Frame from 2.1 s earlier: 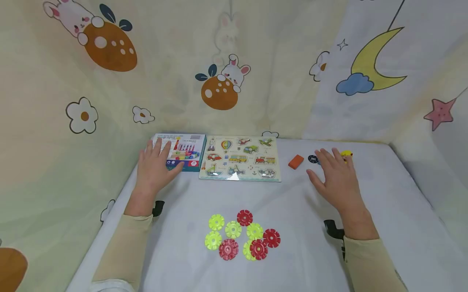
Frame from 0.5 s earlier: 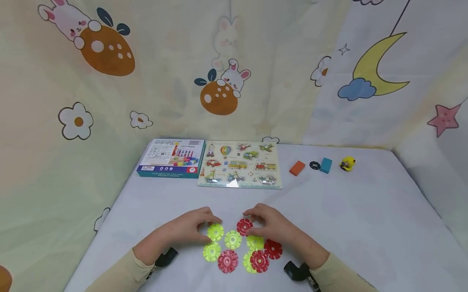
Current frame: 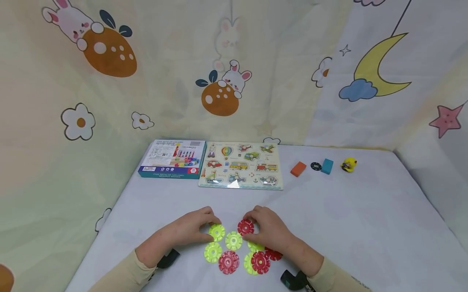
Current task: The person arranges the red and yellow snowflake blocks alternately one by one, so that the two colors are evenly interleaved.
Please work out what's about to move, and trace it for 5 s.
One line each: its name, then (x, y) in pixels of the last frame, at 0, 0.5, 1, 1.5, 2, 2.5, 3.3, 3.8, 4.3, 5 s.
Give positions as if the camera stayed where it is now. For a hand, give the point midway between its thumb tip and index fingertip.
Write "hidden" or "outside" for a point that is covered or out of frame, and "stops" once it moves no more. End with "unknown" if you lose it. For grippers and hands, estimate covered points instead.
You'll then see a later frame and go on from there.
yellow snowflake block: (217, 232) (216, 233) (219, 234) (217, 236) (217, 232) (198, 204) (177, 196) (179, 200) stops
red snowflake block: (246, 228) (246, 229) (245, 230) (244, 230) (244, 230) (244, 231) (245, 232) (246, 228) (232, 201) (195, 193)
left hand: (219, 236) (218, 237) (222, 237) (220, 240) (220, 237) (200, 209) (178, 199) stops
right hand: (244, 231) (246, 232) (245, 232) (242, 233) (242, 234) (242, 233) (241, 235) (243, 231) (229, 203) (193, 196)

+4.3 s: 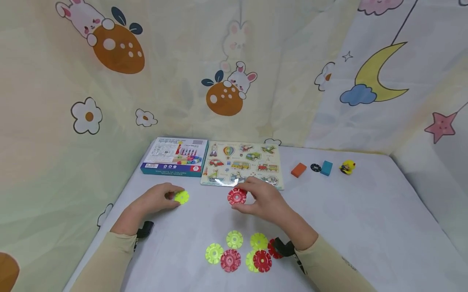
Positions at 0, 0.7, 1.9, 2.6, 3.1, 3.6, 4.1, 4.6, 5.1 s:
red snowflake block: (237, 197) (198, 191) (196, 197) stops
yellow snowflake block: (235, 239) (235, 239) (235, 239) (235, 239) (237, 239) (234, 237) (223, 203) (215, 195) (211, 198)
left hand: (182, 199) (183, 199) (193, 198) (196, 201) stops
right hand: (233, 200) (196, 194) (200, 201) (223, 221) (236, 243) (234, 239) (223, 204) (214, 195) (215, 200)

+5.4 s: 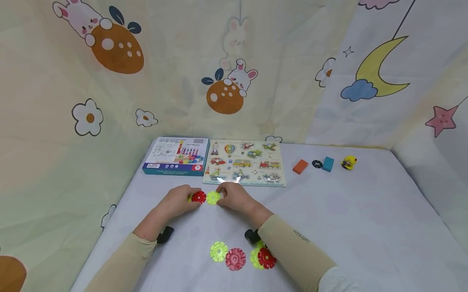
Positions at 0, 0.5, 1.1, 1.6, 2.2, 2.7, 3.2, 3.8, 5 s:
red snowflake block: (235, 259) (235, 259) (235, 259) (235, 259) (235, 259) (238, 209) (235, 193) (228, 198) (228, 198)
left hand: (203, 200) (213, 200) (213, 200) (213, 200) (213, 200) (213, 200) (213, 201) (213, 201) (230, 201)
right hand: (218, 199) (218, 199) (225, 221) (230, 264) (231, 264) (238, 209) (235, 193) (236, 200) (238, 204)

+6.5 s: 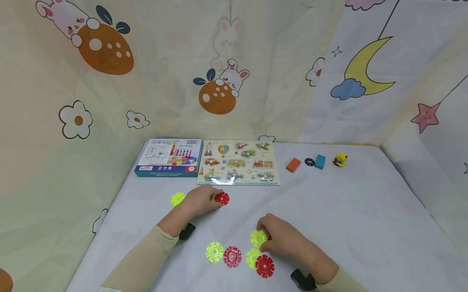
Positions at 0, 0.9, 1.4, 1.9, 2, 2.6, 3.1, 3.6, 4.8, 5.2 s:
yellow snowflake block: (258, 238) (257, 216) (248, 188) (239, 197) stops
red snowflake block: (276, 244) (276, 244) (276, 244) (276, 244) (276, 244) (276, 244) (276, 244) (276, 244) (277, 242) (278, 231)
left hand: (224, 201) (224, 201) (224, 201) (224, 201) (225, 201) (229, 200) (240, 201) stops
right hand: (259, 243) (256, 217) (248, 188) (240, 197) (240, 198) (242, 201) (242, 201) (259, 217) (275, 245) (275, 231)

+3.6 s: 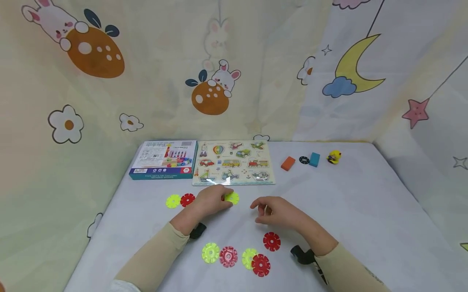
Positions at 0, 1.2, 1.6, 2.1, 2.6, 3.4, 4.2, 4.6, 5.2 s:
red snowflake block: (272, 241) (272, 241) (272, 229) (257, 195) (248, 195) stops
yellow snowflake block: (249, 258) (249, 258) (249, 258) (249, 258) (249, 258) (249, 258) (249, 258) (250, 257) (250, 241)
left hand: (235, 200) (235, 200) (235, 200) (235, 200) (235, 200) (249, 200) stops
right hand: (254, 216) (270, 244) (270, 230) (258, 196) (247, 196) (251, 198) (253, 262) (252, 263) (249, 235)

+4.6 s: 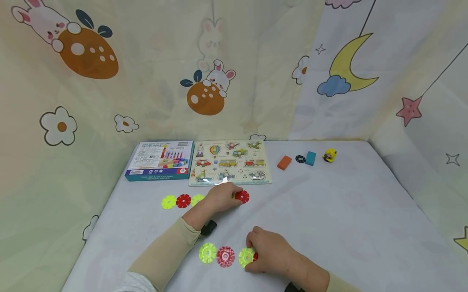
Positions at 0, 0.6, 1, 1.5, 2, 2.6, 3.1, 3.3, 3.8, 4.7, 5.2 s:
yellow snowflake block: (247, 257) (247, 240) (251, 194) (260, 191) (257, 194) stops
red snowflake block: (225, 256) (225, 256) (225, 256) (225, 256) (225, 256) (225, 256) (225, 256) (225, 256) (224, 258) (243, 242) (275, 202)
left hand: (244, 198) (244, 199) (245, 202) (245, 200) (245, 200) (254, 195) (260, 199) stops
right hand: (249, 263) (245, 234) (254, 193) (264, 190) (264, 195) (263, 197) (261, 199) (249, 217) (223, 265) (239, 243) (276, 200)

